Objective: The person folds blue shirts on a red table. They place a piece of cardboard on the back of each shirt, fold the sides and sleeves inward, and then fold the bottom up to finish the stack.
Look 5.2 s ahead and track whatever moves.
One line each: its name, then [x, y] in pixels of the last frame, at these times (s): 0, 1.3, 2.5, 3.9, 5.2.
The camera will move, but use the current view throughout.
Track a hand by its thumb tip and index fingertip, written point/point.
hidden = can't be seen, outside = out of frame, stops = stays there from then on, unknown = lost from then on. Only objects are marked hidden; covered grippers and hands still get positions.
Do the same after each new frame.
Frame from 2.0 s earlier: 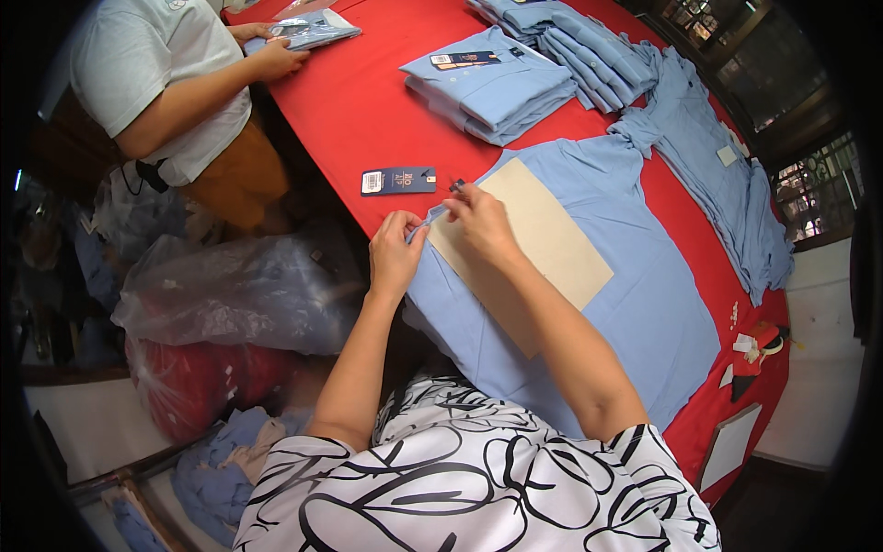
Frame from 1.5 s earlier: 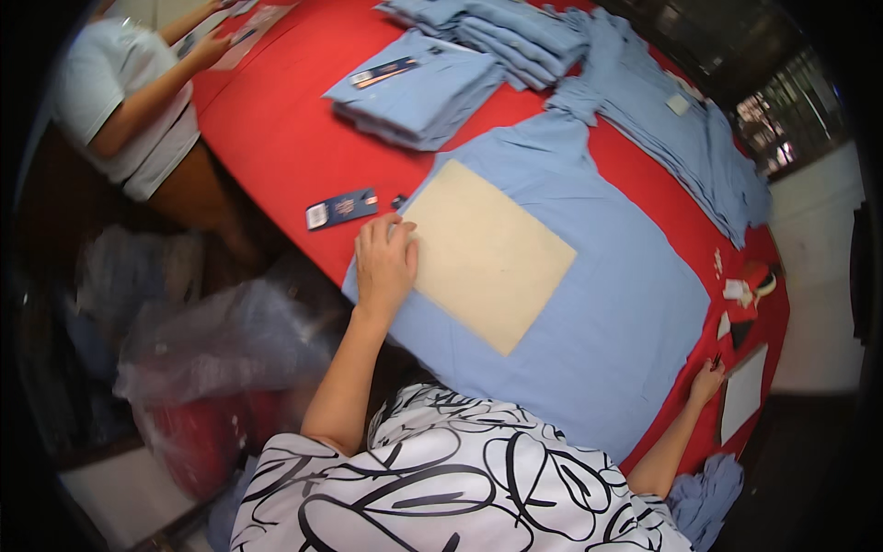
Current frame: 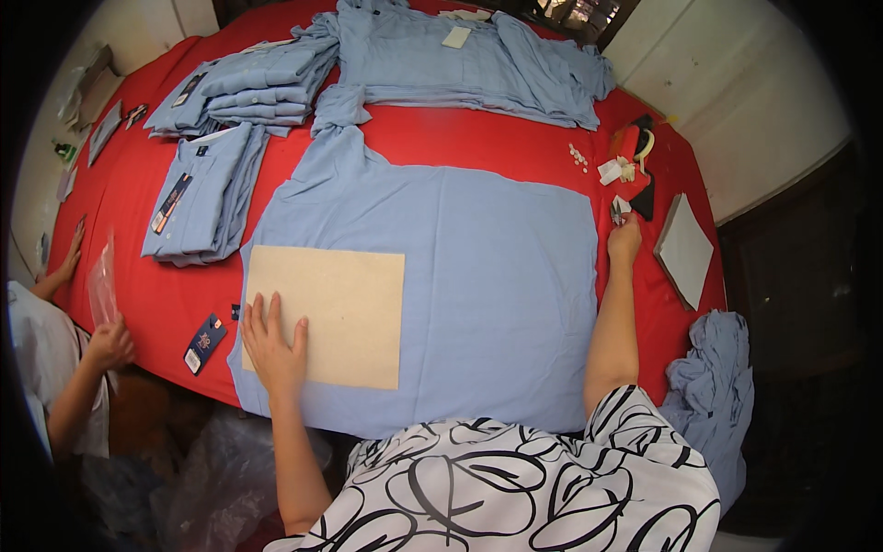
beige cardboard sheet: [328, 316] [317, 315] [312, 325] [320, 317] [316, 314]
small thread snips: [617, 213] [573, 183] stops
left hand: [300, 322]/[273, 294] [306, 317]/[279, 297] [259, 367]/[213, 357] [260, 370]/[220, 358] [324, 325]/[297, 304]
right hand: [620, 222]/[624, 212] [385, 306]/[383, 263] [364, 339]/[363, 284] [347, 254]/[351, 245] [347, 259]/[351, 251]

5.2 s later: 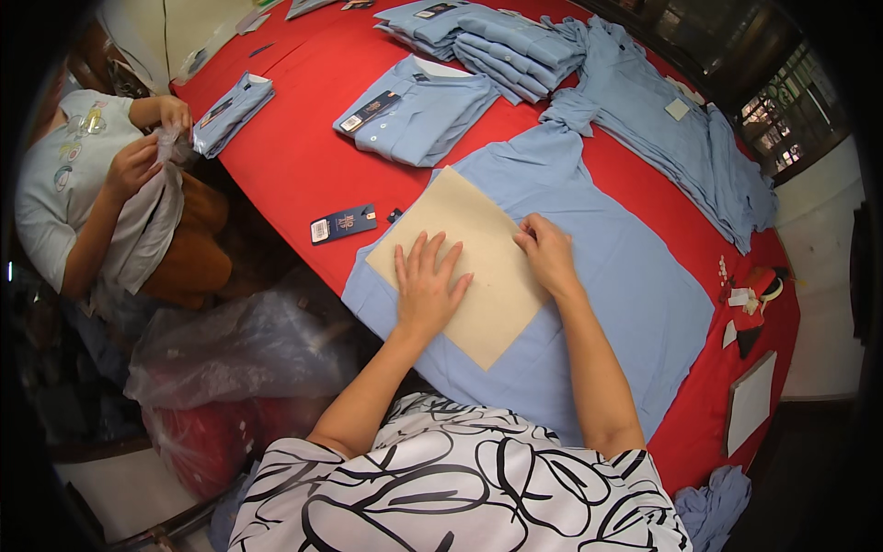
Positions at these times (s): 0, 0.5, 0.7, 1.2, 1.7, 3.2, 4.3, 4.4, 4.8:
light blue long-sleeved shirt with hang tag: [552, 283] [552, 283] [552, 283] [552, 283] [552, 283] [551, 285] [545, 352] [549, 355] [554, 369]
left hand: [468, 277]/[457, 246] [434, 289]/[426, 264] [426, 300]/[420, 277] [443, 294]/[436, 267] [478, 262]/[472, 221] [475, 280]/[464, 227] [433, 258]/[440, 238] [437, 255]/[442, 242] [439, 254]/[442, 237]
right hand: [518, 237]/[525, 233] [513, 233]/[516, 224] [513, 234]/[514, 219] [515, 234]/[505, 218] [556, 221]/[550, 209] [606, 212]/[615, 203] [632, 282]/[621, 253] [669, 311]/[668, 297] [666, 449]/[669, 439]

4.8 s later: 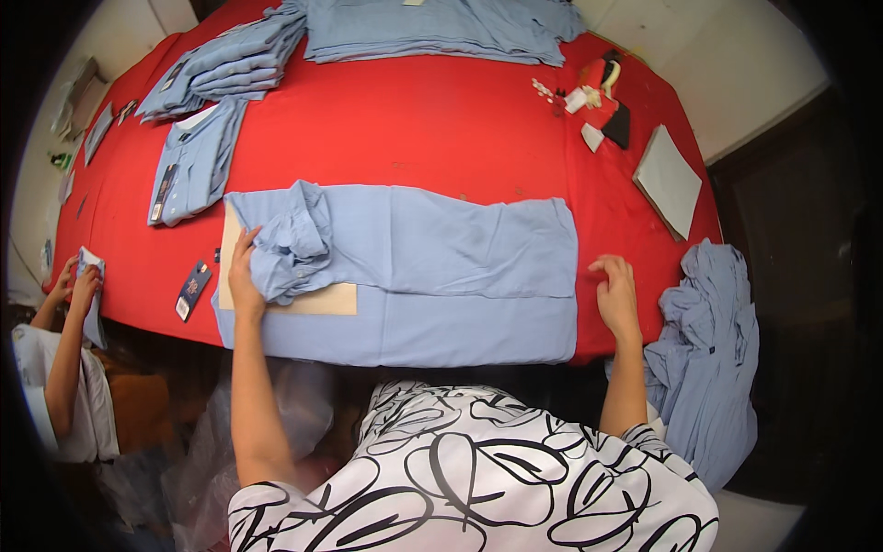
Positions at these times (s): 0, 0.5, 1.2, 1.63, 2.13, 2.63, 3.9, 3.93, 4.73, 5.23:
light blue long-sleeved shirt with hang tag: [400, 276] [405, 279] [349, 284] [296, 289] [324, 285] [297, 289] [296, 293] [283, 296] [400, 265] [430, 246]
left hand: [269, 256]/[265, 242] [274, 258]/[266, 240] [276, 278]/[262, 255] [276, 275]/[263, 261] [287, 283]/[267, 257] [281, 281]/[265, 260] [235, 223]/[262, 240] [230, 218]/[259, 235] [257, 229]/[247, 226] [250, 229]/[242, 224]
right hand: [604, 274]/[598, 263] [589, 197]/[594, 195] [364, 229]/[371, 204] [308, 422]/[292, 410] [439, 296]/[446, 274] [353, 392]/[336, 364] [285, 323]/[289, 338] [288, 271]/[270, 289] [488, 370]/[499, 344] [597, 250]/[596, 242]

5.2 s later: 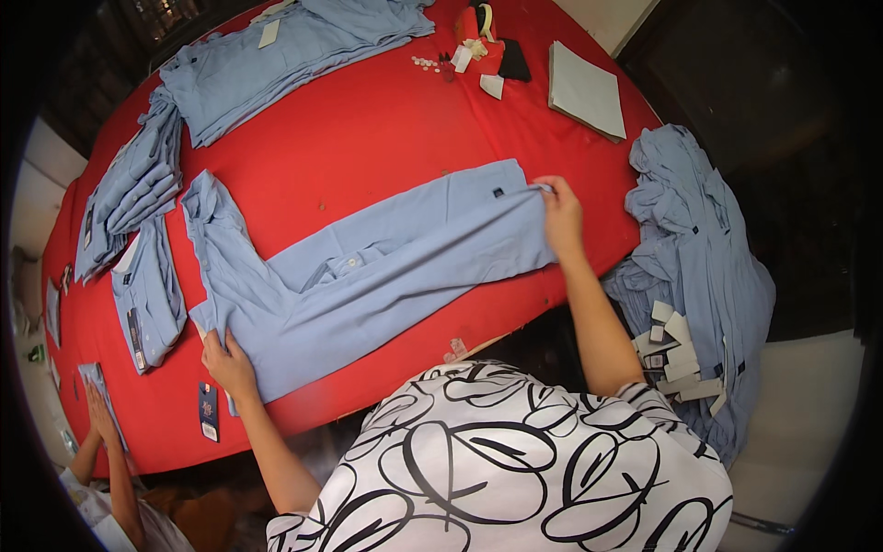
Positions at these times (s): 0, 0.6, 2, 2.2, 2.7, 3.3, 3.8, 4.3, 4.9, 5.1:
light blue long-sleeved shirt with hang tag: [386, 276] [382, 278] [391, 274] [387, 274] [390, 274] [372, 293] [340, 294] [306, 311] [336, 296] [344, 290]
left hand: [226, 332]/[217, 331] [224, 336]/[215, 339] [224, 338]/[216, 341] [225, 339]/[216, 342] [225, 340]/[217, 343] [230, 338]/[220, 340] [244, 357]/[223, 336] [247, 347]/[227, 343] [228, 345]/[222, 340] [223, 339]/[219, 336]
right hand: [545, 191]/[541, 185] [526, 197]/[539, 201] [522, 214]/[530, 198] [516, 215]/[519, 184] [526, 223]/[511, 196] [489, 234]/[486, 205] [279, 223]/[264, 201] [170, 225]/[167, 211] [391, 305]/[362, 315] [389, 292]/[360, 298]

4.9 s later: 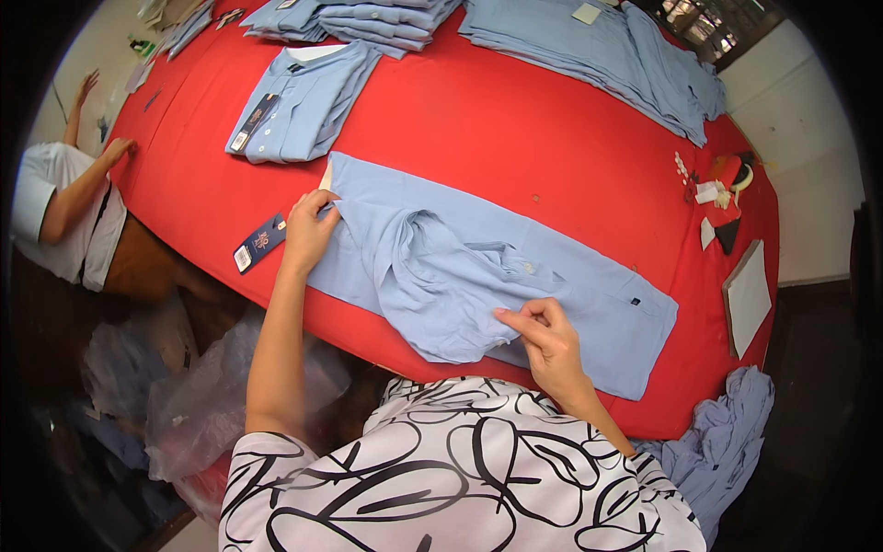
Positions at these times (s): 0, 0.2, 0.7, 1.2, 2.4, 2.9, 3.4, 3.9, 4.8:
light blue long-sleeved shirt with hang tag: [483, 276] [492, 278] [485, 278] [483, 275] [507, 287] [514, 291] [501, 281] [478, 272] [476, 271]
left hand: [338, 210]/[336, 200] [338, 201]/[337, 195] [405, 228]/[393, 216] [393, 174]/[371, 184] [466, 296]/[473, 254] [513, 309]/[529, 271] [513, 300]/[531, 267] [511, 293]/[529, 269] [511, 320]/[529, 290]
right hand: [521, 330]/[496, 317] [527, 317]/[507, 302] [523, 314]/[504, 299] [511, 309]/[492, 287] [645, 348]/[660, 337] [626, 368]/[642, 370] [605, 342]/[620, 324] [598, 325]/[598, 313] [585, 328]/[589, 299]

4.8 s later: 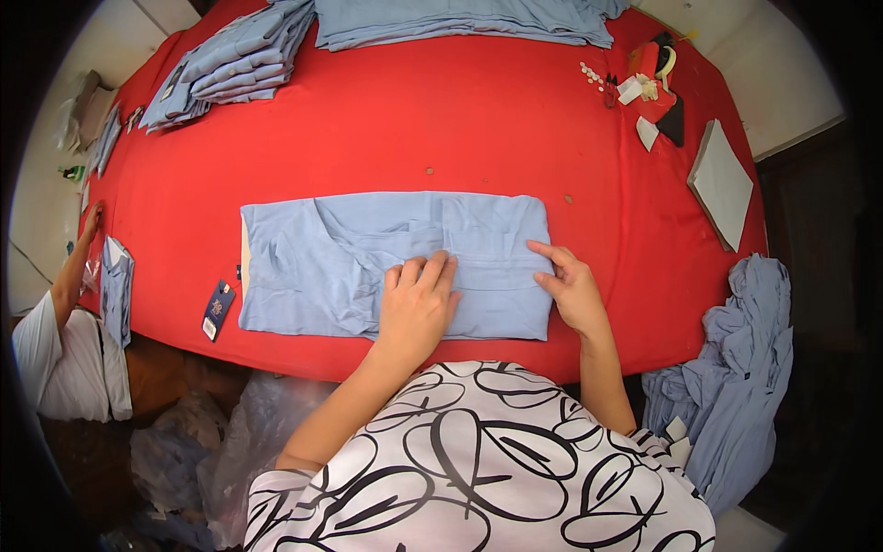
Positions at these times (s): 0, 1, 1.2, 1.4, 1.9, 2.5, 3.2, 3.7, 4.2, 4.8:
light blue long-sleeved shirt with hang tag: [397, 265] [337, 274] [336, 274] [327, 265] [323, 266] [465, 206] [473, 185] stops
left hand: [449, 299]/[453, 263] [394, 301]/[382, 251] [373, 284]/[366, 257] [280, 257]/[286, 241] [261, 258]/[250, 258] [415, 250]/[418, 263] [466, 283]/[466, 277] [467, 271]/[484, 240] [466, 275]/[472, 241] [467, 273]/[484, 240]
right hand: [534, 278]/[529, 247] [409, 316]/[388, 241] [422, 295]/[396, 231] [447, 279]/[426, 238] [414, 291]/[408, 258] [459, 154]/[470, 118] [518, 124]/[514, 104] [552, 167]/[547, 169] [545, 164]/[556, 157] [469, 142]/[484, 108]

